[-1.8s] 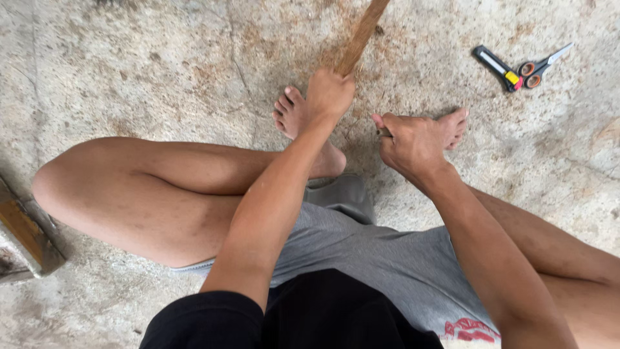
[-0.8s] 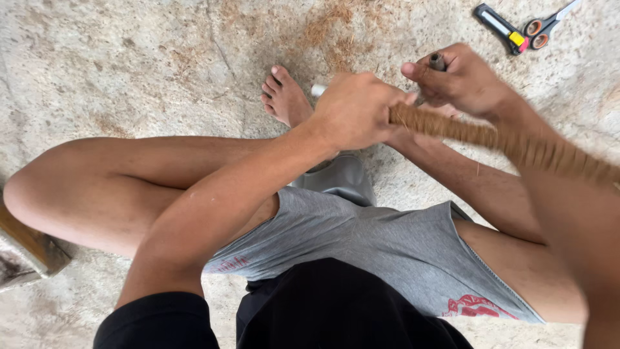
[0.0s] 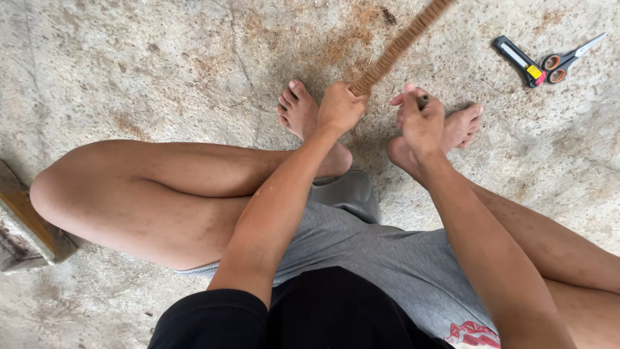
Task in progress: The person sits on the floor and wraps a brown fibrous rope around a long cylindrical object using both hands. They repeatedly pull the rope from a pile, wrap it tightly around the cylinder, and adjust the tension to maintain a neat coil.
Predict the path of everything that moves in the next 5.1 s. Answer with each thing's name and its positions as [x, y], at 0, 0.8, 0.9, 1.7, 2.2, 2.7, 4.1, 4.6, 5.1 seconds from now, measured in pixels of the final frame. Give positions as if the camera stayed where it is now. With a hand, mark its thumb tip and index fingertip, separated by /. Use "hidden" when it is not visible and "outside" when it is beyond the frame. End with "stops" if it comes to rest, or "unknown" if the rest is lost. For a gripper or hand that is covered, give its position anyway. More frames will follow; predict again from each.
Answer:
coir-wrapped white pole: [407, 37] [441, 106] [515, 181] [407, 20] [380, 22] [376, 19] [401, 21] [396, 21] [382, 23]
black thread spool: [422, 101] [442, 75] [471, 60] [421, 87] [399, 95] [400, 120] [417, 81] [409, 84] [424, 85]
left hand: [367, 91]/[358, 99] [403, 87]/[397, 89] [411, 120]/[404, 118] [376, 67]/[368, 78] [349, 84]/[343, 89] [356, 66]/[352, 72] [374, 92]/[363, 103] [367, 83]/[356, 101] [359, 82]/[353, 101]
right hand: [409, 86]/[396, 105] [451, 85]/[473, 81] [446, 74]/[486, 81] [397, 78]/[407, 98] [384, 88]/[388, 115] [389, 107]/[404, 130] [399, 80]/[410, 106] [393, 78]/[400, 106] [412, 75]/[412, 104]

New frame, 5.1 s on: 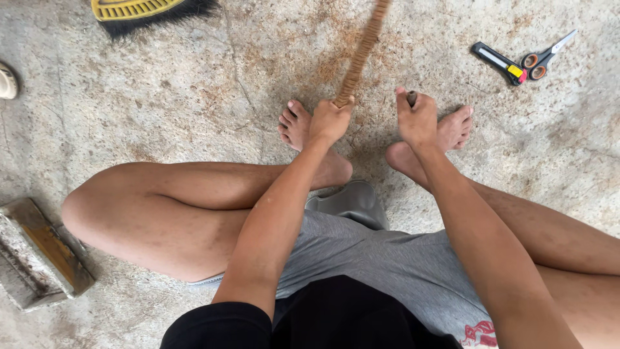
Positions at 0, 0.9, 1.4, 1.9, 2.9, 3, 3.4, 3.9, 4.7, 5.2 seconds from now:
coir-wrapped white pole: [366, 47] [527, 195] [525, 252] [379, 53] [401, 22] [404, 17] [516, 50] [513, 242] [411, 31] [402, 29]
black thread spool: [412, 99] [467, 91] [460, 132] [390, 121] [468, 66] [474, 67] [399, 103] [437, 108] [409, 86] [418, 88]
left hand: [351, 101]/[347, 119] [407, 132]/[395, 135] [412, 177]/[413, 169] [353, 114]/[347, 124] [398, 49]/[387, 77] [401, 46]/[393, 71] [405, 74]/[397, 76] [387, 166]/[382, 159] [379, 97]/[371, 106] [394, 89]/[377, 115]
right hand: [399, 90]/[403, 117] [450, 100]/[469, 95] [423, 138]/[459, 164] [370, 118]/[381, 139] [452, 46]/[448, 82] [456, 48]/[453, 86] [408, 104]/[422, 101] [404, 122]/[447, 133] [391, 86]/[399, 114] [401, 75]/[395, 104]

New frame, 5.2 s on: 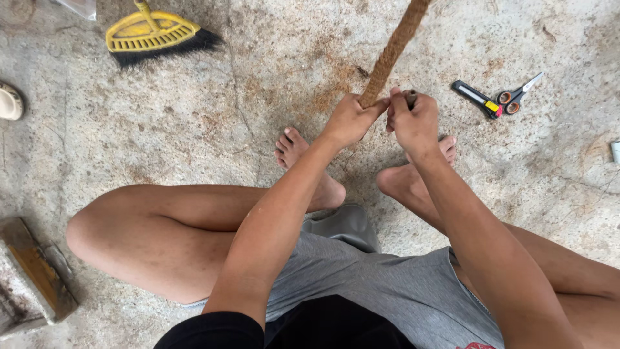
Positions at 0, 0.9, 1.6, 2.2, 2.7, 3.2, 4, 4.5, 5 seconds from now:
coir-wrapped white pole: [395, 47] [403, 34] [501, 271] [394, 61] [375, 31] [341, 30] [341, 36] [340, 32] [335, 31]
black thread spool: [410, 99] [406, 129] [442, 137] [432, 110] [376, 100] [356, 94] [343, 85] [329, 74] [321, 80]
left hand: [388, 100]/[373, 124] [377, 74]/[373, 84] [398, 185]/[398, 172] [355, 85]/[411, 117] [349, 88]/[364, 102] [320, 81]/[314, 72] [318, 79]/[315, 66] [327, 79]/[317, 61] [327, 80]/[320, 71]
right hand: [394, 87]/[389, 113] [391, 115]/[399, 131] [416, 150]/[436, 162] [412, 97]/[408, 120] [368, 94]/[361, 107] [348, 86]/[348, 99] [345, 72]/[334, 87] [332, 67]/[331, 72] [322, 50]/[328, 71]

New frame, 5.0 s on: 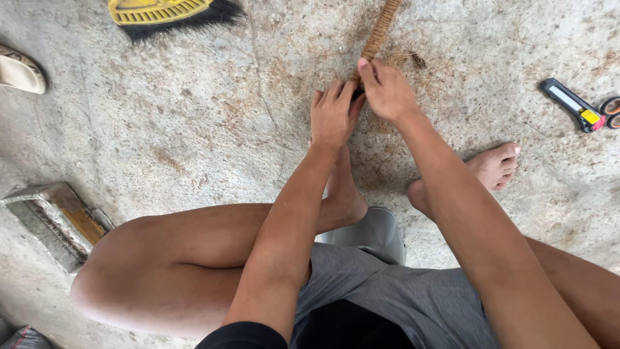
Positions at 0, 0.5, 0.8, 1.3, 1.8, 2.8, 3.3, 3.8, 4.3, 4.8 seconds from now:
coir-wrapped white pole: [381, 31] [375, 30] [379, 30] [382, 40] [382, 46] hidden hidden outside outside outside
black thread spool: [356, 93] [336, 107] [333, 111] [318, 124] [300, 140] hidden hidden [526, 128] [538, 110] [591, 142]
left hand: [364, 94]/[356, 82] [344, 93]/[341, 106] [338, 94]/[349, 113] [322, 95]/[332, 112] [316, 132]/[325, 146] unknown
right hand: [361, 57]/[367, 80] [352, 63]/[366, 65] [354, 60]/[366, 64] [352, 58]/[360, 65] [342, 68]/[358, 75] unknown

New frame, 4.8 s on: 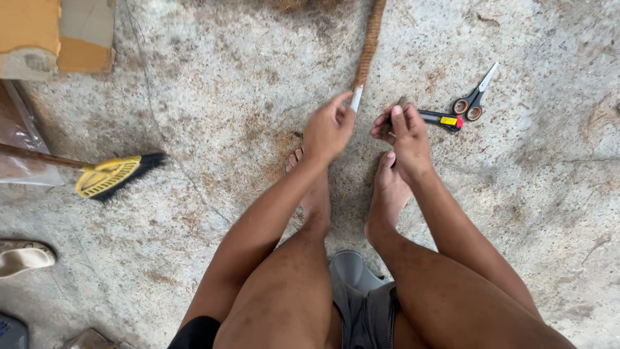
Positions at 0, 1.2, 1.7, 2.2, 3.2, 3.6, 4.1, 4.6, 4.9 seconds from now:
black thread spool: [397, 111] [375, 146] [386, 134] [386, 142] [348, 76] [352, 75] [368, 91] [450, 128] [423, 114]
large bundle of coconut fiber: [295, 4] [362, 3] [338, 14] [354, 6] [327, 31] [330, 37] [338, 64] stops
small tuft of coconut fiber: hidden hidden hidden hidden [324, 66] [268, 61] [193, 81] [289, 105] [327, 123]
left hand: [355, 112]/[351, 94] outside [319, 30]/[318, 25] outside/[313, 4] [331, 67]/[320, 57] [262, 58]/[273, 51] [183, 81]/[182, 72] [284, 108]/[285, 97] [320, 124]/[320, 113]
right hand: [395, 111]/[386, 116] [363, 147]/[373, 151] [373, 135]/[381, 141] [374, 144]/[379, 149] [334, 87]/[333, 39] [338, 82]/[340, 48] [356, 94]/[367, 52] [434, 120]/[441, 137] [406, 109]/[417, 120]

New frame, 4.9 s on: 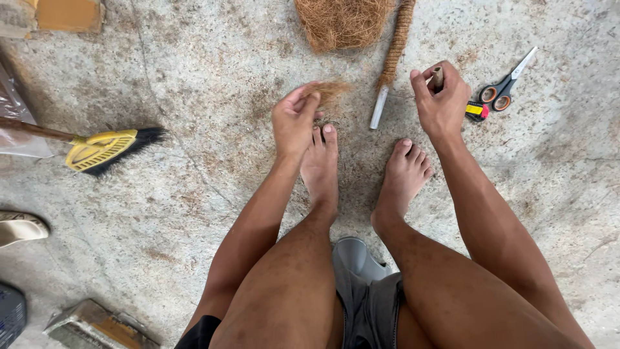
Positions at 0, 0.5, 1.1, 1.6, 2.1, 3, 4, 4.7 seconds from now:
black thread spool: [436, 80] [407, 99] [412, 93] [419, 89] [422, 88] [414, 87] [393, 97] [405, 5]
large bundle of coconut fiber: [343, 22] [343, 22] [343, 22] [343, 22] [343, 22] [343, 22] [343, 22] outside
small tuft of coconut fiber: [327, 92] [381, 89] [382, 91] [377, 86] [375, 82] [380, 99] [363, 104] [354, 88]
left hand: [320, 93]/[320, 81] [364, 97]/[363, 94] [353, 79]/[361, 77] [364, 78]/[364, 80] [365, 75]/[364, 75] [390, 85]/[399, 70] [312, 53]/[287, 28] [350, 49]/[345, 31]
right hand: [417, 75]/[429, 88] [379, 96]/[390, 109] [377, 102]/[384, 100] [384, 96]/[394, 96] [390, 91]/[397, 96] [382, 96]/[385, 95] [365, 104]/[369, 93] [368, 17]/outside

